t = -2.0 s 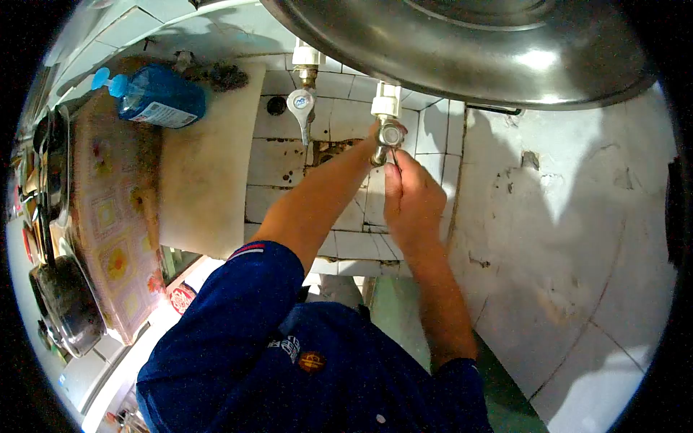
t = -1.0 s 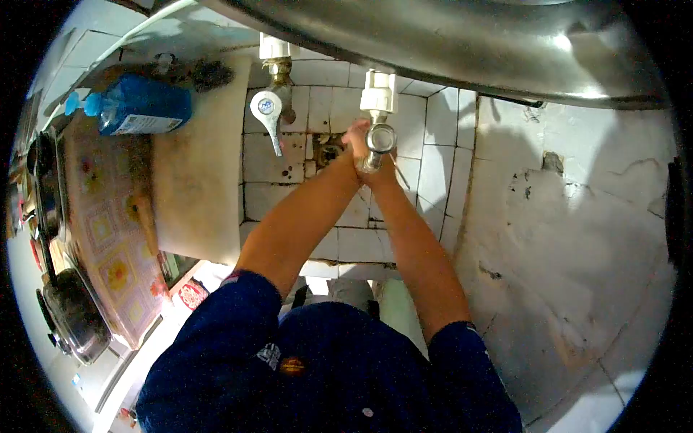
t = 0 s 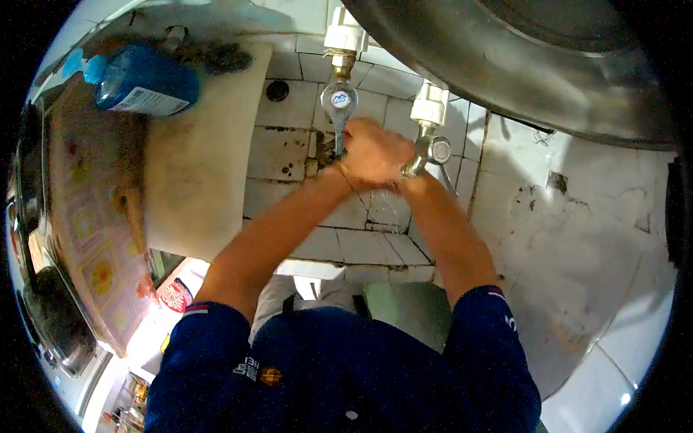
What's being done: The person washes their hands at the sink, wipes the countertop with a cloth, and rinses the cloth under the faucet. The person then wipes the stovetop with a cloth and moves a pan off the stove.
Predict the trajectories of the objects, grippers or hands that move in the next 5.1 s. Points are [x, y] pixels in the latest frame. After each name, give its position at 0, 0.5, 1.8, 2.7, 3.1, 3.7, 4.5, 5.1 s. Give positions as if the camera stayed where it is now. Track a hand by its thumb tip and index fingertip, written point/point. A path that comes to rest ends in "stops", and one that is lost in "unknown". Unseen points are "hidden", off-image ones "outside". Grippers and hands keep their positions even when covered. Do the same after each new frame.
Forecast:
left hand: [391, 185]/[401, 163] [369, 122]/[392, 127] [314, 216]/[314, 199] [195, 326]/[183, 310] [161, 400]/[155, 397] [207, 425]/[212, 427] [216, 412]/[220, 416] [216, 412]/[220, 416]
right hand: [338, 137]/[342, 141] [378, 115]/[376, 133] [335, 202]/[336, 195] [354, 175]/[364, 155] [175, 345]/[171, 338] [173, 415]/[171, 410] [177, 405]/[170, 400] [181, 413]/[179, 410]

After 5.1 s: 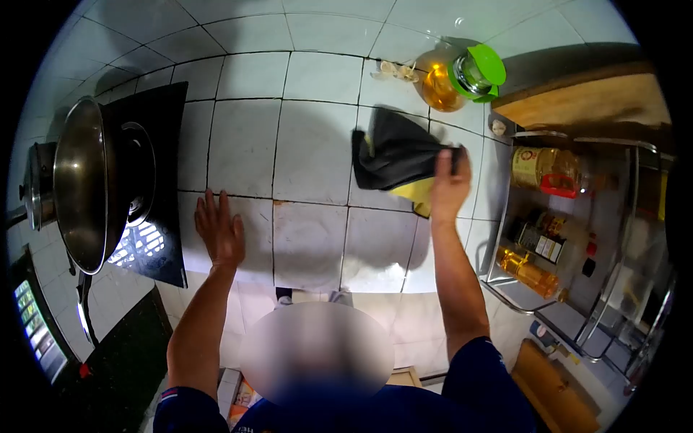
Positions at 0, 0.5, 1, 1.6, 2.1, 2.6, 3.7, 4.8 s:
black and yellow cloth: [403, 159] [404, 133] [284, 104] [386, 175] [435, 228] [377, 250] [330, 235] [307, 247]
left hand: [234, 217]/[222, 193] [234, 220]/[220, 194] [235, 220]/[220, 195] [236, 218]/[222, 196] [235, 219]/[223, 194] [237, 219]/[223, 196] [291, 203]/[291, 197] [102, 291]/[104, 291]
right hand: [445, 152]/[455, 148] [379, 135]/[397, 114] [259, 121]/[257, 102] [449, 194]/[449, 180] [423, 246]/[451, 230] [359, 283]/[380, 261] [263, 256]/[305, 235] [280, 246]/[308, 230]

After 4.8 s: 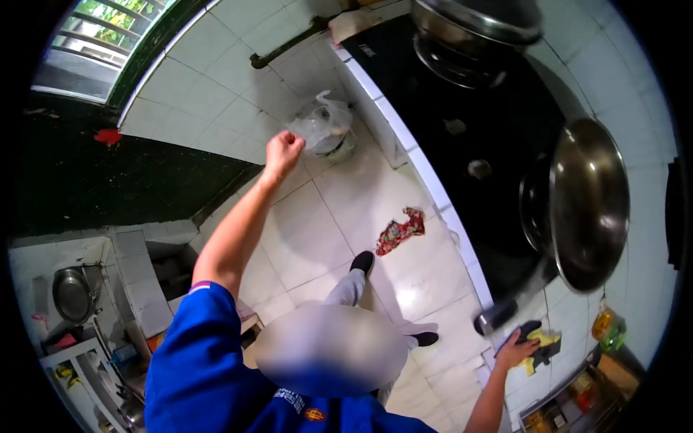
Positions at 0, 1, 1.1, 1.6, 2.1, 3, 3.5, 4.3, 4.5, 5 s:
black and yellow cloth: [536, 346] [537, 332] [543, 326] [536, 312] [525, 346] [528, 358] [536, 375] [527, 322] [545, 376] [573, 353]
left hand: [299, 140]/[298, 143] [365, 246]/[373, 240] [391, 281]/[400, 277] [530, 335]/[539, 332] [515, 347]/[528, 333] [519, 335]/[523, 328] [518, 309]/[527, 299] [520, 306]/[529, 294] [523, 310]/[532, 298] [517, 310]/[531, 300]
right hand: [519, 330]/[540, 338] [553, 306]/[560, 313] [552, 299]/[563, 298] [507, 337]/[508, 327] [516, 371]/[520, 367] [519, 366]/[533, 359] [532, 375]/[545, 379] [510, 338]/[530, 329] [537, 381]/[549, 384] [570, 343]/[577, 347]

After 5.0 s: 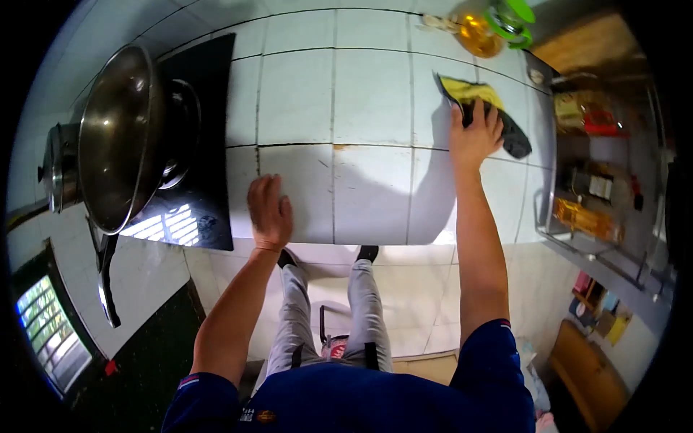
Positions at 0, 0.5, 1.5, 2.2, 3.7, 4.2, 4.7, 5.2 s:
black and yellow cloth: [482, 111] [265, 83] [252, 220] [463, 247] [448, 264] [347, 258] [255, 336] [160, 390]
left hand: [283, 201]/[278, 178] [281, 201]/[274, 179] [251, 289]/[252, 286] [286, 229]/[289, 219] [305, 206]/[300, 188] [299, 206]/[295, 187] [232, 300]/[240, 288] [147, 386]/[149, 381]
right hand: [454, 109]/[478, 99] [245, 123]/[242, 104] [252, 252]/[238, 246] [466, 261]/[471, 256] [471, 264]/[460, 252] [363, 237]/[346, 232] [248, 318]/[241, 318] [147, 380]/[156, 387]

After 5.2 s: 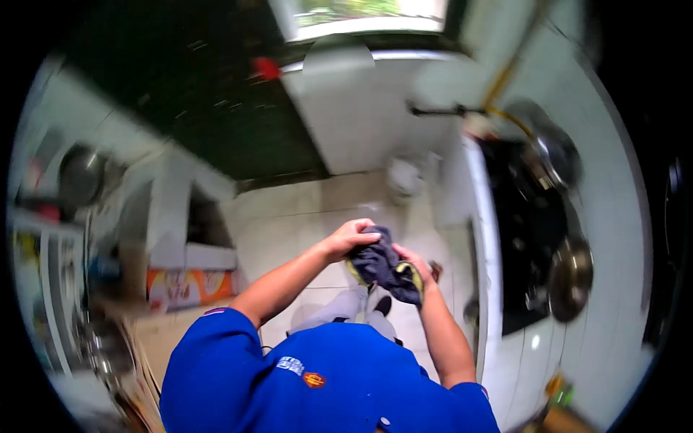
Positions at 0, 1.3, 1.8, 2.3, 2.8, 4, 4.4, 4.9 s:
black and yellow cloth: [384, 266] [104, 188] [116, 206] [128, 194] stops
left hand: [379, 237]/[376, 234] [81, 196]/[85, 193] [109, 205]/[112, 203] [122, 197]/[124, 194] [124, 189]/[126, 190] [126, 193]/[130, 194] [133, 190]/[134, 193] [129, 199]/[135, 204]
right hand: [394, 245]/[376, 251] [114, 171]/[113, 178] [118, 185]/[125, 186] [109, 188]/[110, 185] [109, 186]/[110, 185] [129, 185]/[131, 187] [135, 192]/[136, 197] [128, 188]/[129, 189]

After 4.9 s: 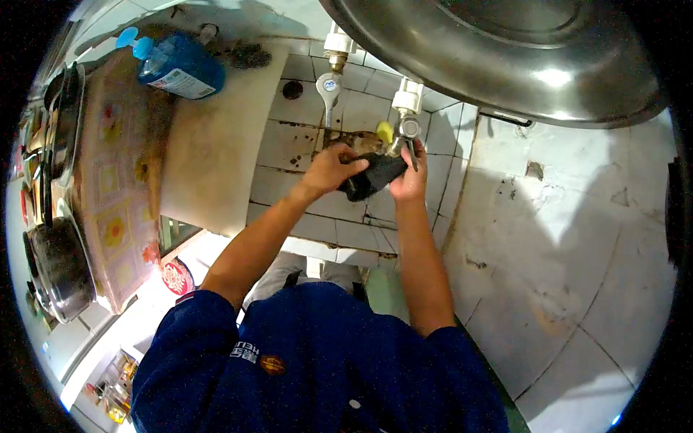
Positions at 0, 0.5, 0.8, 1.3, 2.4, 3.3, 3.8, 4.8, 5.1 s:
black and yellow cloth: [374, 171] [374, 158] [367, 162] [372, 168] [376, 162] [378, 177] [368, 156] [367, 165] [366, 172]
left hand: [365, 163]/[353, 161] [383, 144]/[370, 147] [369, 124]/[361, 137] [376, 140]/[369, 145] [380, 145]/[376, 163] [401, 211]/[395, 199] [373, 138]/[368, 146] [367, 142]/[369, 147] [375, 148]/[367, 157]
right hand: [408, 145]/[408, 136] [385, 148]/[368, 143] [381, 148]/[366, 142] [379, 152]/[364, 147] [408, 148]/[376, 144] [394, 147]/[373, 146] [383, 140]/[365, 139] [373, 180]/[369, 151] [388, 172]/[373, 157]

